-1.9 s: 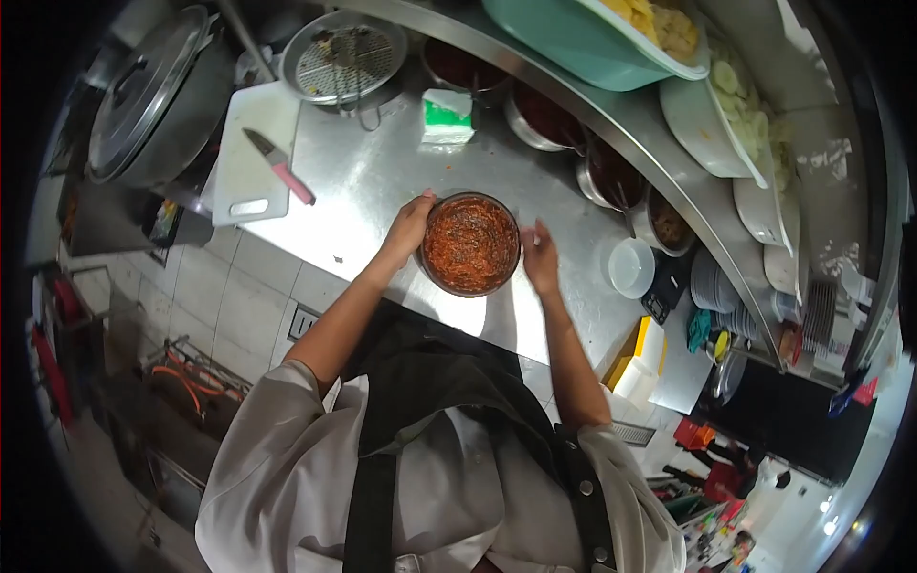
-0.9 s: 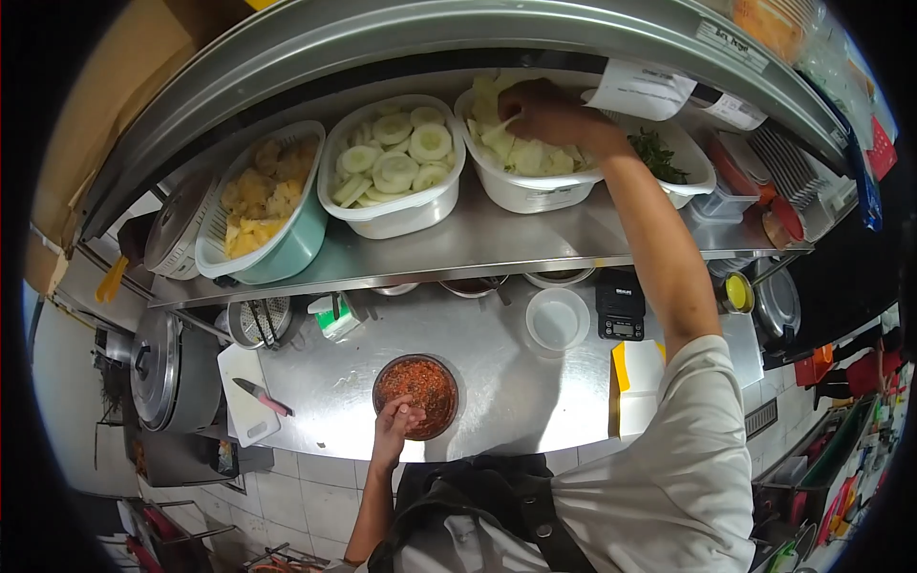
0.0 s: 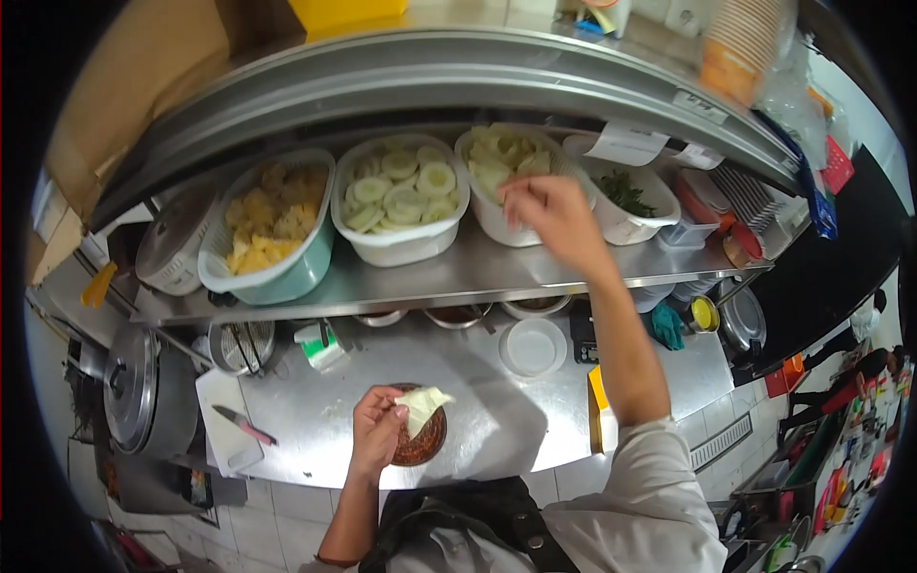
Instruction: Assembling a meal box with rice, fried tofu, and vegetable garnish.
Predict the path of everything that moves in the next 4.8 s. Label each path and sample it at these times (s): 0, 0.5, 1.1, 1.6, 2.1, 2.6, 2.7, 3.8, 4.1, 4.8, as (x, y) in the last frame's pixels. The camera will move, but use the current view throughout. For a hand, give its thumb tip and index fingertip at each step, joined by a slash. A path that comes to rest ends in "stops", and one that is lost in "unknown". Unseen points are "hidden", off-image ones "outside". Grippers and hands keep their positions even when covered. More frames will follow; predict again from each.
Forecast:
pale cabbage leaf piece: (421, 408) (432, 390) (442, 373) (393, 392) (397, 391) (397, 391) (397, 391) (397, 391) (397, 391) hidden
pale cabbage leaf piece: hidden (553, 147) (446, 365) (397, 388) (404, 392) (404, 392) (404, 392) hidden hidden hidden
round cucumber slices: hidden hidden hidden hidden (442, 178) (447, 171) (451, 170) (391, 392) (401, 400) (401, 400)
left hand: (403, 408)/(398, 395) (423, 387)/(401, 380) (421, 379)/(417, 361) (381, 394)/(378, 383) (411, 441)/(408, 425) (398, 451)/(396, 440) (395, 444)/(394, 433) (379, 393)/(382, 386) (385, 410)/(378, 393) (433, 431)/(426, 419)
right hand: (509, 209)/(498, 198) (574, 138)/(571, 127) (453, 364)/(455, 357) (415, 395)/(412, 385) (457, 181)/(426, 158) (457, 185)/(443, 160) (453, 189)/(444, 163) (406, 394)/(401, 385) (609, 286)/(591, 270) (625, 164)/(624, 146)

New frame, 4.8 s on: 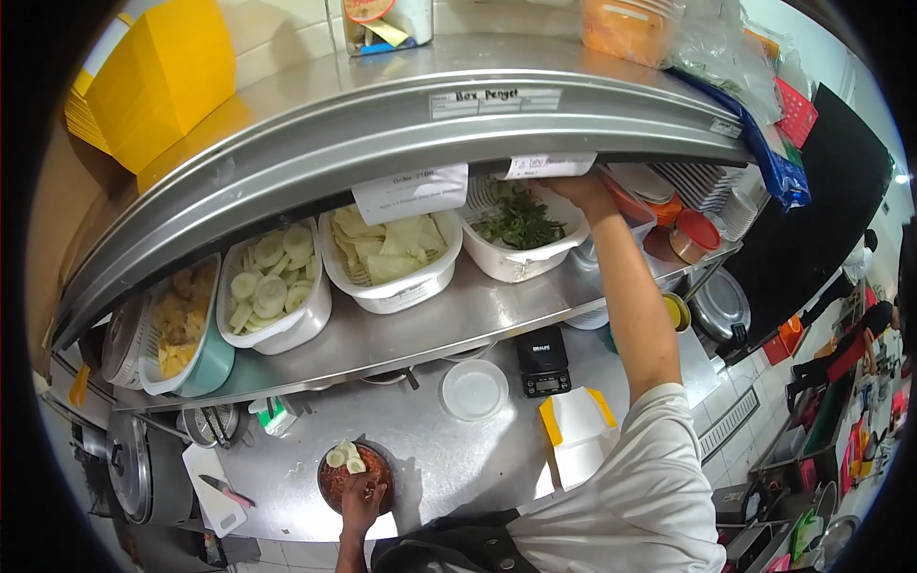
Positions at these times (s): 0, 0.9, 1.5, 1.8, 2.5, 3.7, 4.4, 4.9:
left hand: (383, 489)/(375, 477) (333, 453)/(332, 444) (343, 437)/(345, 431) (345, 437)/(348, 431) (342, 447)/(342, 434) outside outside outside
right hand: (525, 179)/(523, 157) (349, 443)/(347, 437) (370, 463)/(367, 447) (365, 453)/(364, 445) (370, 450)/(367, 441) (267, 562)/(269, 561) outside unknown

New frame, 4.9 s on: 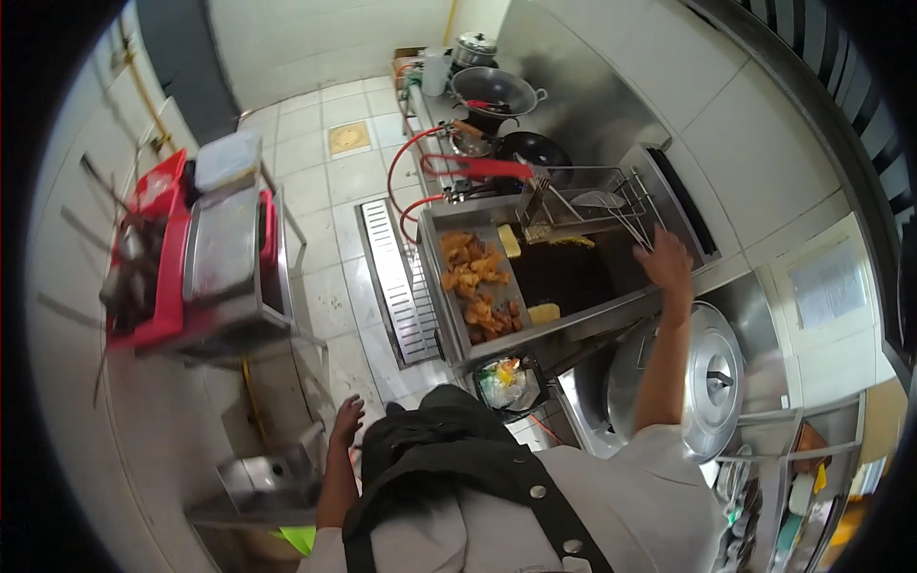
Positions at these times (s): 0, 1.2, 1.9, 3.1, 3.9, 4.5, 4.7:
long-handled mesh strainer: (602, 205) (571, 187) (538, 193) (538, 161) (556, 193) (559, 150) (587, 145)
left hand: (362, 400)/(359, 397) (341, 183)/(343, 185) (318, 176)/(318, 180) (393, 208)/(394, 212) (418, 204)/(418, 209) (438, 208)/(440, 208) (447, 219)/(443, 217)
right hand: (647, 245)/(660, 233) (552, 179)/(569, 178) (503, 188)/(513, 197) (473, 176)/(494, 178) (491, 193)/(509, 202) (491, 165)/(500, 160) (503, 155)/(512, 153)

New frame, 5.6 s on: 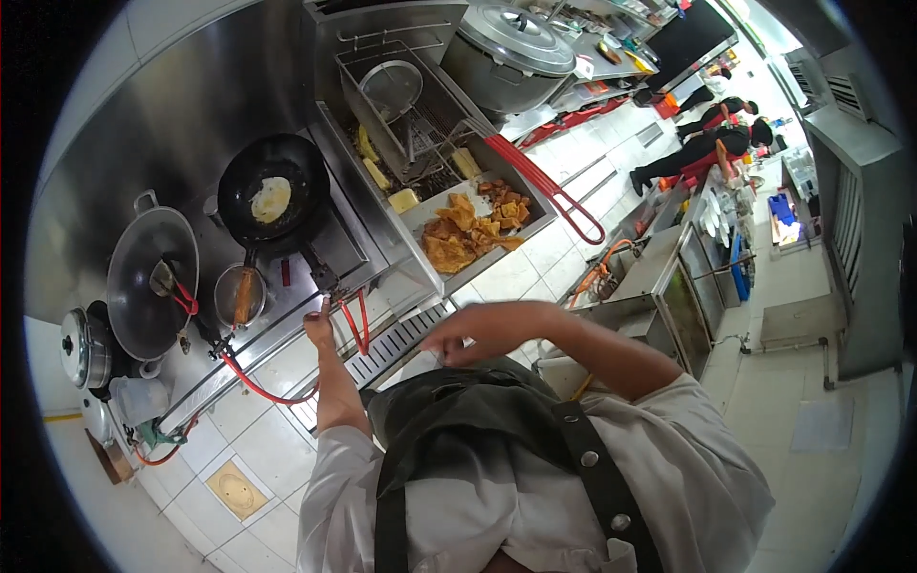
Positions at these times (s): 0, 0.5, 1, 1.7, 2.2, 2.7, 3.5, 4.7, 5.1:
left hand: (324, 307)/(313, 318) (378, 397)/(372, 399) (435, 353)/(434, 356) (525, 252)/(514, 261) (522, 179)/(516, 182) (555, 136)/(541, 128) (629, 83)/(625, 85) (623, 61)/(618, 63) (619, 47)/(610, 47)
right hand: (452, 362)/(429, 348) (536, 335)/(528, 326) (535, 300)/(531, 294) (589, 211)/(578, 208) (604, 184)/(597, 192) (623, 186)/(621, 190) (631, 116)/(628, 117) (630, 73)/(629, 75) (629, 69)/(627, 66)

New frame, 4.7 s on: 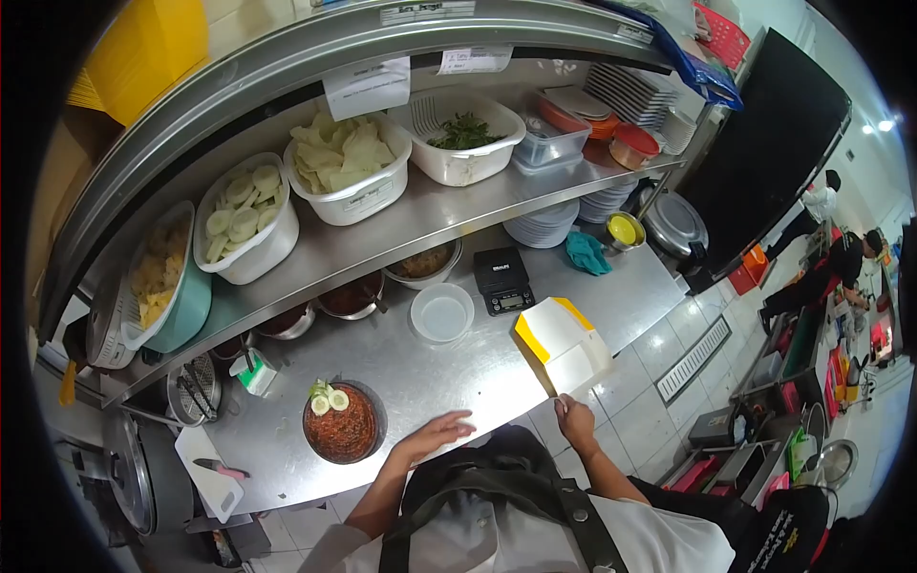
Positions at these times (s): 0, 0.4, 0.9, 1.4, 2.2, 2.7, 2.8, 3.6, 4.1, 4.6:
yellow and white paper meal box: (562, 345) (559, 325) (554, 342) stops
small clear plastic sauce cup: hidden hidden hidden hidden hidden hidden hidden (494, 335) (376, 438) (276, 404)
left hand: (465, 428)/(472, 415) (516, 333)/(504, 325) (444, 433)/(443, 422) (442, 418)/(438, 408) (459, 415)/(446, 406) (460, 402)/(451, 392) (463, 401)/(453, 390) (462, 373)/(482, 363) (360, 443)/(369, 427) (269, 406)/(270, 393)
right hand: (555, 405)/(562, 402) (559, 392)/(563, 373) (574, 179)/(574, 163) (494, 118)/(489, 94) (488, 105)/(481, 94) (490, 104)/(483, 94) (486, 102)/(479, 93) (537, 334)/(498, 301) (314, 296)/(310, 281) (305, 285)/(314, 285)

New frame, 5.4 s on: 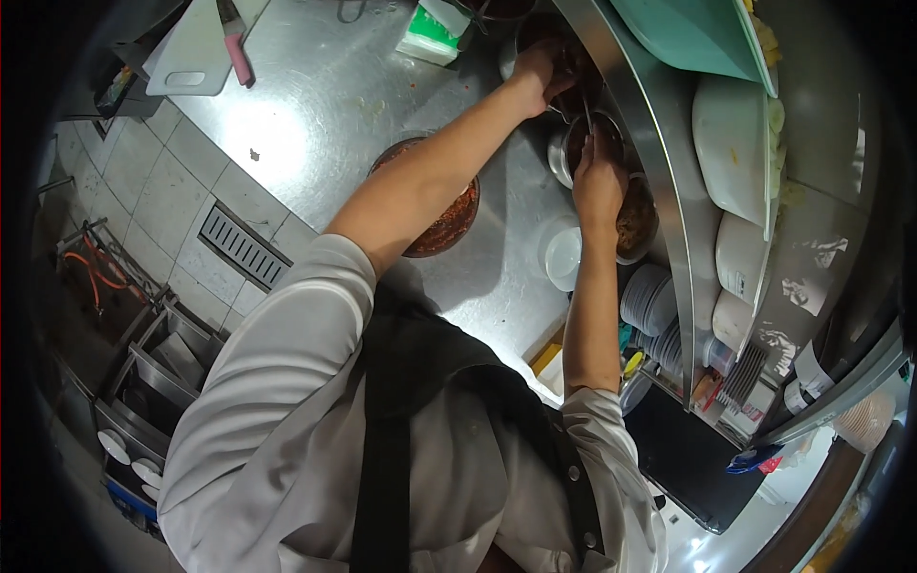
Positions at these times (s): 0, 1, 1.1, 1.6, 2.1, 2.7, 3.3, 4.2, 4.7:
yellow and white paper meal box: (549, 358) (549, 358) (549, 358) (549, 358) (549, 358) (549, 358) (549, 358) (549, 358) (557, 332)
small clear plastic sauce cup: (560, 72) (529, 59) (545, 61) (543, 67) (525, 172) (496, 294) (486, 302) (498, 285) (498, 285)
metal sauce spoon: (586, 112) (593, 105) (601, 112) (605, 96) (576, 107) hidden hidden hidden hidden
left hand: (553, 51)/(566, 43) (521, 43)/(534, 35) (537, 45)/(552, 39) (534, 46)/(552, 47) (510, 148)/(535, 156) (492, 278)/(493, 280) (475, 289)/(473, 286) (473, 273)/(464, 258) (448, 272)/(446, 270)
right hand: (590, 140)/(595, 128) (596, 121)/(588, 112) (601, 132)/(593, 124) (604, 134)/(601, 129) (613, 153)/(592, 133) (483, 305)/(493, 289) (484, 297)/(489, 291) (571, 346)/(589, 344) (560, 362)/(564, 356)

